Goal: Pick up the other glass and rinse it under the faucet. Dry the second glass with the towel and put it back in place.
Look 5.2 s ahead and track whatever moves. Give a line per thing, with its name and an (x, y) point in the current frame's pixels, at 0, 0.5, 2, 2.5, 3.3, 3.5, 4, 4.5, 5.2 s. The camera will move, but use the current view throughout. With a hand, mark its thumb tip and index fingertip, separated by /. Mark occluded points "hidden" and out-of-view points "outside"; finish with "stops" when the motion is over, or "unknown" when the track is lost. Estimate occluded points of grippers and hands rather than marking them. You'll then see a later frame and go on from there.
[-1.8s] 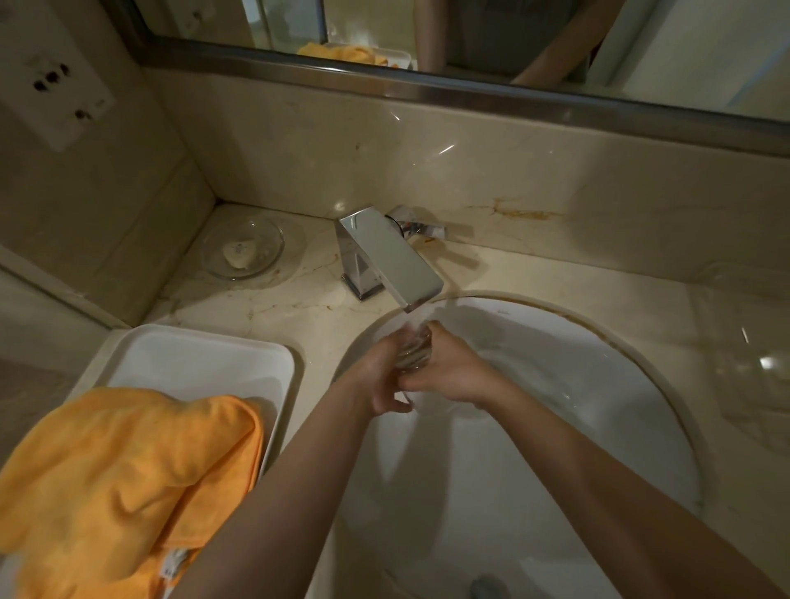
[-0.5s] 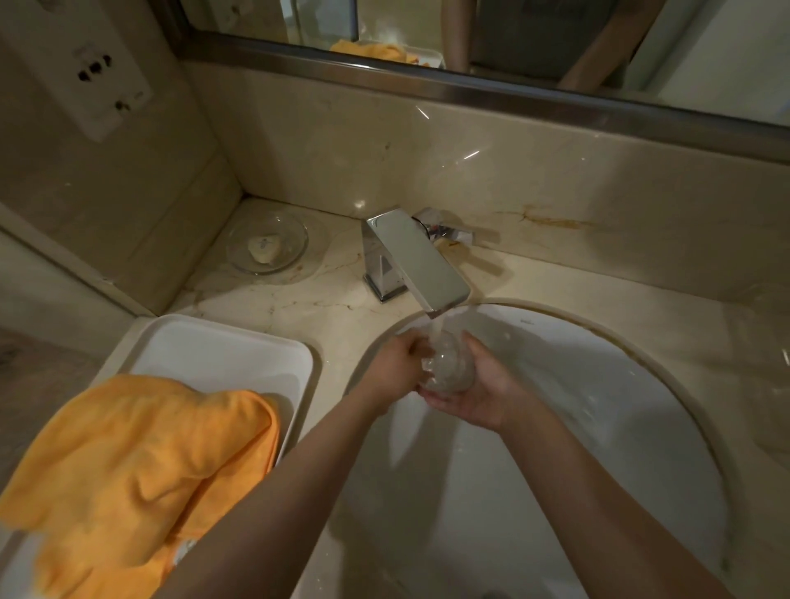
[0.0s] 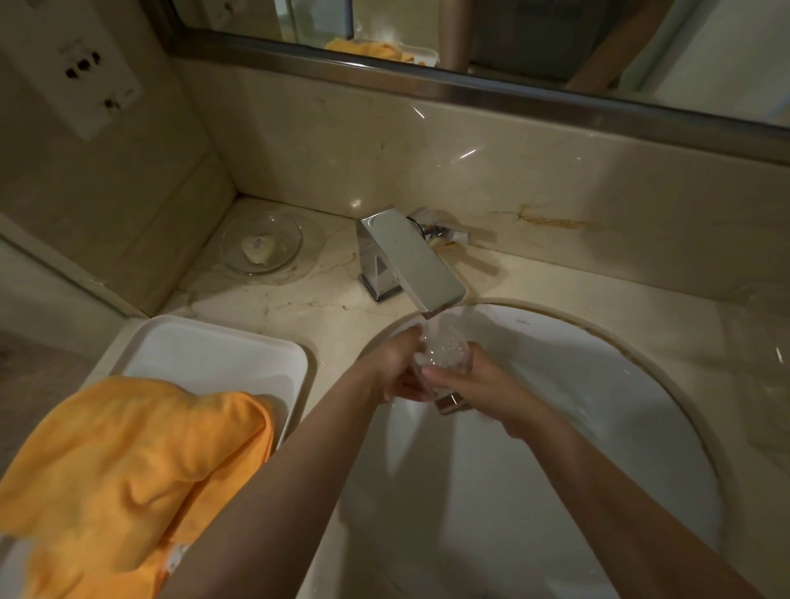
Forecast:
clear drinking glass: (444, 368) (443, 394) (450, 363) (440, 365) (505, 411) (539, 435) (479, 446) (301, 524) (207, 579)
orange towel: (140, 482) (140, 482) (140, 482) (140, 482) (140, 482) (140, 482) (140, 482) (140, 482) (108, 523)
left hand: (419, 325)/(440, 356) (459, 341)/(469, 354) (442, 320)/(471, 343) (426, 328)/(459, 353) (432, 420)/(403, 384) (399, 463)/(408, 450) (308, 546)/(320, 510) (118, 548)/(77, 454) (2, 459)/(44, 426)
right hand: (421, 369)/(432, 353) (440, 358)/(419, 397) (481, 236)/(475, 229) (458, 268)/(431, 246) (486, 454)/(488, 417) (552, 497)/(535, 429) (480, 486)/(479, 439) (284, 597)/(292, 491) outside/(203, 561)

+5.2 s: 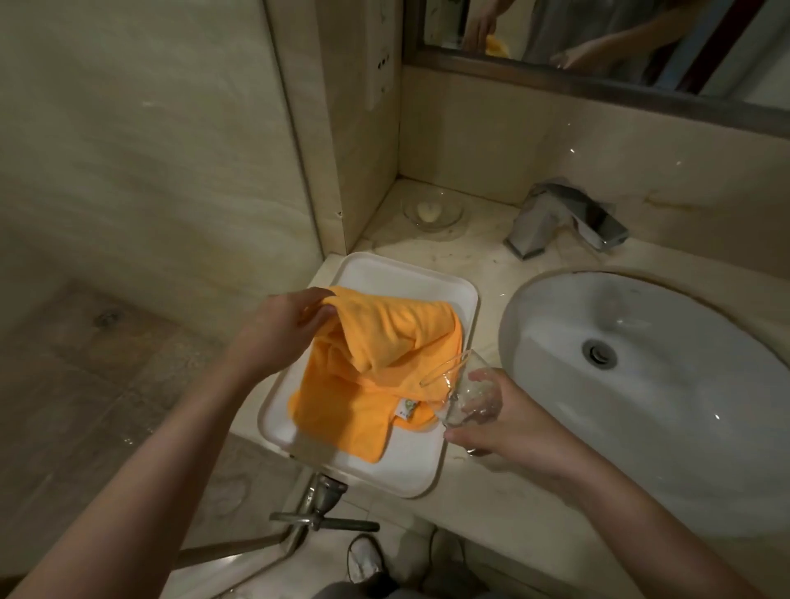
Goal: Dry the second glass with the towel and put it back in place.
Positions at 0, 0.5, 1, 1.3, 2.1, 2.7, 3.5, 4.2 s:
clear drinking glass: (464, 398) (467, 370) (491, 370) (490, 358) (521, 382) (425, 373) (446, 343) (453, 344)
orange towel: (377, 364) (382, 369) (379, 364) (381, 346) (380, 357) (369, 357) (380, 369) (382, 381)
left hand: (334, 300)/(342, 290) (328, 360)/(389, 303) (381, 330)/(395, 303) (386, 255)/(382, 248) (365, 306)/(366, 280) (359, 343)/(342, 273) (431, 312)/(444, 288) (437, 325)/(425, 300)
right hand: (443, 435)/(460, 386) (445, 410)/(456, 358) (471, 405)/(485, 351) (469, 391)/(484, 335) (498, 411)/(512, 360) (421, 416)/(417, 353) (422, 380)/(446, 309) (435, 383)/(452, 306)

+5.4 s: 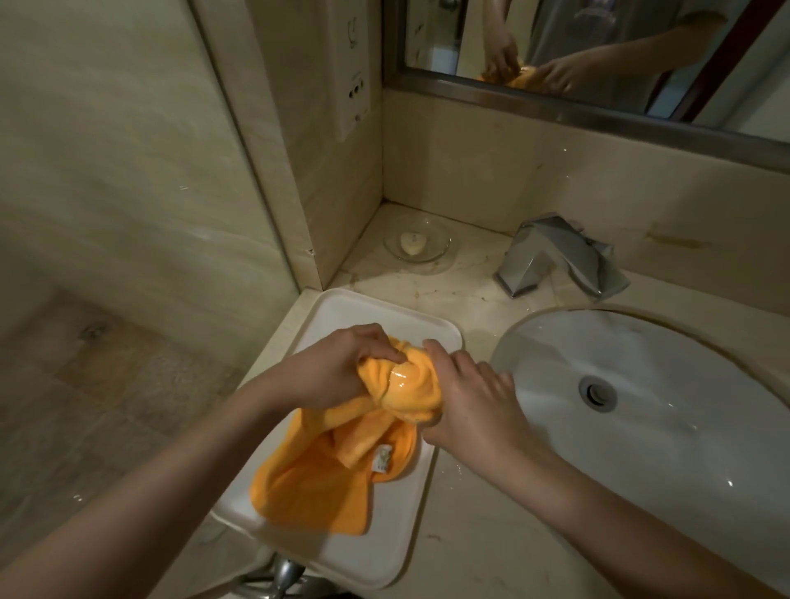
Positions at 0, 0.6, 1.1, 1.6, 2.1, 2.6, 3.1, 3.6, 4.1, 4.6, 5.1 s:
clear drinking glass: (413, 384) (411, 366) (405, 381) (406, 373) (398, 381) (401, 370) (384, 361) (394, 367) (407, 366) (488, 425) (512, 466)
orange towel: (349, 435) (343, 431) (340, 436) (343, 432) (337, 436) (337, 434) (334, 429) (335, 431) (332, 428) (329, 415) (327, 406)
left hand: (392, 391)/(414, 365) (374, 379)/(389, 348) (372, 397)/(393, 363) (378, 381)/(392, 353) (363, 399)/(384, 368) (367, 385)/(384, 354) (350, 380)/(370, 359) (354, 386)/(379, 362) (344, 375)/(365, 349) (306, 357)/(327, 302) (313, 315)/(297, 297)
right hand: (417, 411)/(419, 329) (435, 320)/(424, 340) (400, 402)/(425, 346) (420, 330)/(401, 359) (394, 414)/(415, 343) (397, 360)/(419, 346) (376, 393)/(392, 330) (390, 402)/(404, 333) (408, 415)/(425, 345) (540, 453)/(490, 425) (576, 529)/(508, 459)

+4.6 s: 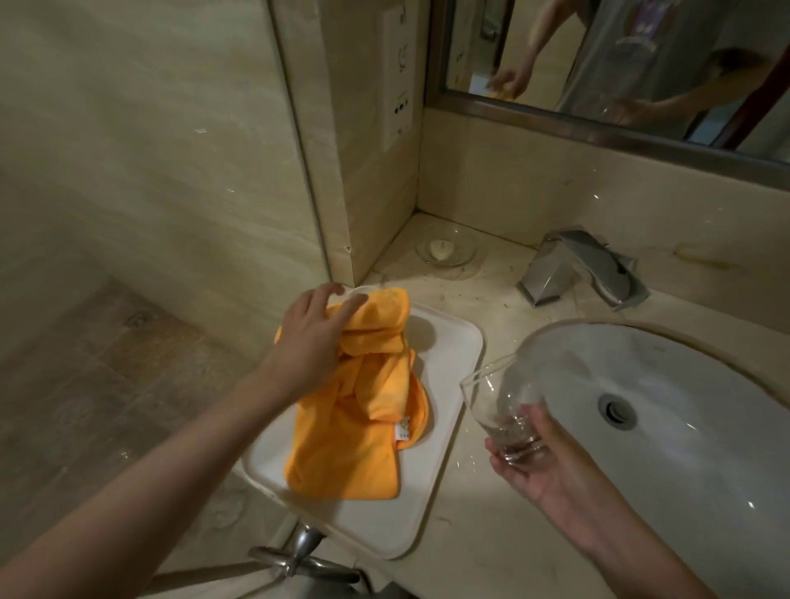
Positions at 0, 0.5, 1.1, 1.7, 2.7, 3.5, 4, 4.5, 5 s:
clear drinking glass: (504, 408) (524, 443) (471, 400) (459, 399) (455, 370) (442, 374) (443, 386) (447, 393) (449, 388)
orange towel: (355, 395) (352, 390) (362, 400) (361, 434) (363, 424) (359, 425) (357, 431) (362, 428) (364, 431)
left hand: (338, 341)/(361, 292) (347, 305)/(334, 288) (406, 308)/(411, 305) (391, 413)/(431, 387) (400, 348)/(424, 355) (388, 342)/(413, 353) (402, 349)/(405, 368) (406, 345)/(418, 364) (420, 354)/(431, 368)
right hand: (550, 428)/(505, 412) (579, 492)/(521, 443) (470, 442)/(470, 380) (462, 426)/(462, 377) (423, 397)/(458, 325) (403, 402)/(433, 316) (446, 360)/(416, 370) (421, 389)/(414, 375) (407, 423)/(428, 357)

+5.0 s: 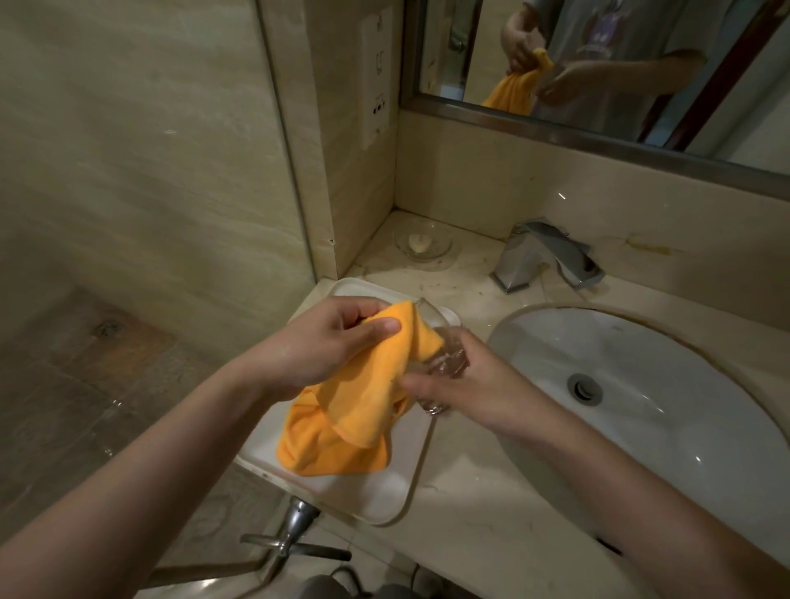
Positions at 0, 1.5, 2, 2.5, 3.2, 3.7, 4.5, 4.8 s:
clear drinking glass: (432, 353) (407, 279) (359, 278) (413, 277) (396, 284) (406, 279) (401, 298) (398, 281)
orange towel: (358, 390) (346, 364) (342, 374) (354, 365) (365, 364) (372, 359) (346, 359) (366, 356)
left hand: (406, 319)/(416, 334) (359, 270)/(385, 295) (363, 286)/(387, 302) (357, 253)/(387, 249) (329, 229)/(357, 235) (344, 228)/(384, 252) (349, 228)/(391, 271) (331, 231)/(370, 245)
right hand: (397, 380)/(412, 332) (358, 321)/(393, 271) (326, 320)/(372, 239) (362, 318)/(390, 279) (380, 296)/(386, 269) (388, 255)/(374, 277) (385, 282)/(378, 272) (396, 260)/(400, 256)

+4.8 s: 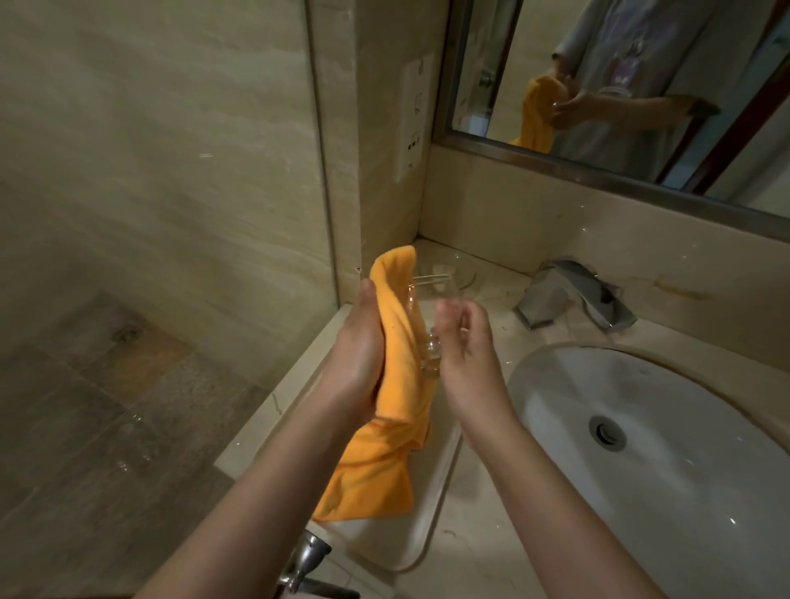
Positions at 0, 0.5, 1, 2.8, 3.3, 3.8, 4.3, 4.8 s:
clear drinking glass: (432, 321) (415, 340) (438, 342) (399, 333) (424, 341) (442, 295) (430, 315) (445, 301)
orange towel: (395, 395) (371, 401) (376, 407) hidden (365, 394) (409, 379) (386, 400) (384, 405)
left hand: (369, 269)/(404, 282) (366, 274)/(392, 290) (392, 268)/(432, 297) unknown
right hand: (434, 303)/(432, 294) (411, 311)/(409, 297) (404, 337)/(421, 313) (388, 359)/(406, 278) (438, 289)/(426, 292) (479, 269)/(444, 262) (473, 286)/(429, 272) (497, 282)/(460, 266)

